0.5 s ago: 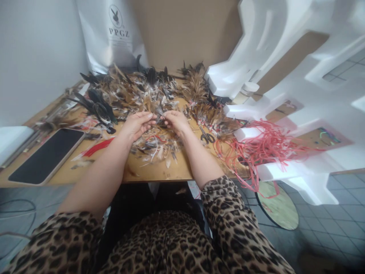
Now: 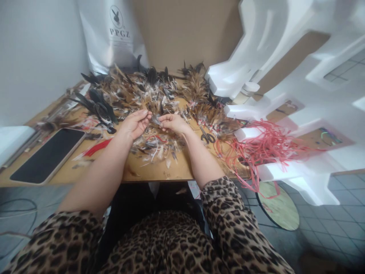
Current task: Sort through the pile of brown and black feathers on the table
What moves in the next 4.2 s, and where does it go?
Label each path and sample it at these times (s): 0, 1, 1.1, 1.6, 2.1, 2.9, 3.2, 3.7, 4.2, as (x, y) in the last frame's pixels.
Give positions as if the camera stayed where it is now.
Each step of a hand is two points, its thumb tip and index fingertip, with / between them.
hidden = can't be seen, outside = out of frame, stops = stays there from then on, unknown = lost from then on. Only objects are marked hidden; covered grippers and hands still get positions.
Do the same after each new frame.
left hand: (148, 113)/(147, 112) (157, 120)/(156, 118) (157, 120)/(156, 118) (157, 122)/(157, 119) (158, 123)/(158, 122) (144, 112)/(144, 111) (146, 112)/(146, 111) (153, 118)/(152, 117) (153, 117)/(153, 116)
right hand: (159, 126)/(158, 122) (156, 115)/(163, 119) (155, 115)/(162, 119) (158, 113)/(164, 118) (156, 114)/(161, 119) (157, 120)/(157, 122) (159, 114)/(160, 117) (161, 110)/(162, 114) (156, 110)/(162, 118)

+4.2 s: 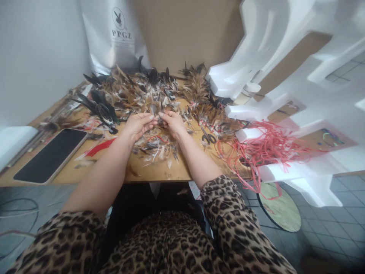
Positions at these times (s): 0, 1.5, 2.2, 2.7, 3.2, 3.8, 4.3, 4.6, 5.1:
small bunch of brown feathers: (155, 113) (150, 110) (154, 113) (154, 110) (155, 112) (156, 112) (149, 109) (147, 108) (153, 110)
left hand: (155, 118)/(154, 117) (148, 113)/(147, 113) (152, 119)/(152, 118) (153, 116)/(151, 115) (156, 118)/(156, 118) (157, 121)/(158, 119) (147, 112)/(146, 112) (147, 113)/(146, 112) (152, 116)/(150, 115)
right hand: (158, 111)/(163, 118) (161, 123)/(161, 125) (166, 113)/(164, 112) (161, 111)/(163, 118) (159, 113)/(162, 116) (157, 114)/(160, 117) (159, 119)/(159, 121) (158, 128)/(159, 128) (161, 115)/(162, 117)

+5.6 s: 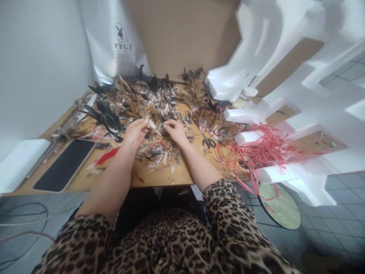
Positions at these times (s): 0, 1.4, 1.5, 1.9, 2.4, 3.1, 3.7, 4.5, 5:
small bunch of brown feathers: (151, 119) (158, 120) (158, 120) (159, 122) (159, 122) (149, 115) (146, 114) (157, 121) (151, 117)
left hand: (150, 121)/(148, 121) (157, 127)/(156, 126) (156, 127)/(154, 126) (158, 128)/(158, 127) (161, 130)/(160, 129) (150, 122)/(145, 123) (147, 120)/(144, 121) (158, 129)/(159, 127) (151, 124)/(150, 123)
right hand: (164, 126)/(163, 125) (163, 123)/(165, 124) (165, 122)/(166, 124) (160, 125)/(162, 127) (159, 125)/(162, 127) (163, 128)/(159, 123) (160, 121)/(159, 122) (164, 118)/(162, 117) (161, 121)/(160, 122)

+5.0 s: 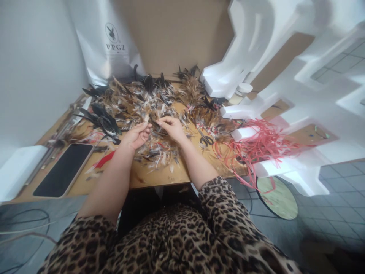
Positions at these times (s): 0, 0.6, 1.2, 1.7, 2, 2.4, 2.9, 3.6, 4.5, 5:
small bunch of brown feathers: (148, 118) (152, 121) (155, 122) (153, 122) (144, 116) (148, 119) (153, 122) (154, 121) (155, 123) (147, 119)
left hand: (148, 125)/(147, 124) (153, 129)/(153, 126) (156, 130)/(156, 127) (154, 127)/(153, 128) (144, 121)/(143, 121) (149, 124)/(148, 124) (154, 130)/(153, 129) (155, 127)/(155, 126) (157, 130)/(157, 129) (149, 123)/(149, 124)
right hand: (158, 122)/(157, 122) (161, 123)/(157, 121) (160, 124)/(157, 123) (164, 120)/(161, 119) (160, 136)/(160, 136) (161, 133)/(161, 134) (164, 125)/(164, 126) (158, 122)/(159, 124) (157, 123)/(158, 125) (161, 137)/(160, 136)

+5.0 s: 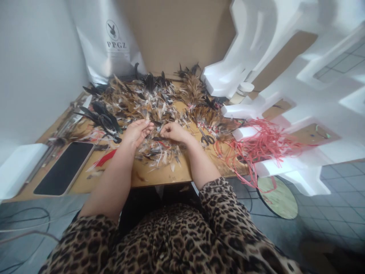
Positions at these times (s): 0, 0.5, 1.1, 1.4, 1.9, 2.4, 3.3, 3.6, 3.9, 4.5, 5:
small bunch of brown feathers: (148, 118) (148, 118) (155, 121) (153, 120) (156, 120) (152, 119) (144, 116) (145, 116) (151, 118) stops
small dark feather: hidden (158, 125) (158, 123) (157, 121) (161, 116) hidden hidden hidden hidden hidden hidden
slender brown feather: hidden hidden hidden hidden hidden hidden hidden (157, 127) (157, 125) (160, 118) (160, 118)
left hand: (150, 122)/(150, 122) (150, 121)/(149, 122) (157, 127)/(157, 126) (155, 126)/(154, 124) (158, 127)/(157, 127) (154, 125)/(154, 124) (144, 119)/(143, 120) (146, 119)/(145, 120) (151, 123)/(150, 123) (154, 127)/(153, 127) (151, 125)/(150, 124)
right hand: (162, 136)/(161, 135) (163, 128)/(163, 130) (158, 122)/(159, 123) (158, 123)/(159, 123) (158, 122)/(160, 124) (154, 127)/(155, 122) (162, 135)/(163, 136) (163, 131)/(162, 133) (162, 129)/(162, 128) (164, 121)/(166, 122) (165, 120)/(166, 121)

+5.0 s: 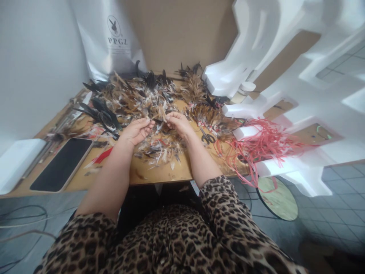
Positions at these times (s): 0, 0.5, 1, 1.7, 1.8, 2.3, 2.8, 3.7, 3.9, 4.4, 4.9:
slender brown feather: (160, 115) (157, 122) (160, 120) (162, 113) (160, 113) (155, 115) (159, 114) hidden hidden hidden hidden
left hand: (151, 122)/(150, 121) (148, 120)/(146, 119) (152, 125)/(151, 124) (149, 121)/(147, 120) (147, 119)/(145, 119) (152, 124)/(152, 122) (154, 124)/(154, 124) (158, 128)/(158, 127) stops
right hand: (166, 118)/(167, 119) (163, 126)/(162, 125) (167, 119)/(164, 117) (167, 114)/(167, 111) (165, 113)/(165, 114) (156, 122)/(156, 119) (160, 117)/(162, 121) (156, 120)/(161, 125) stops

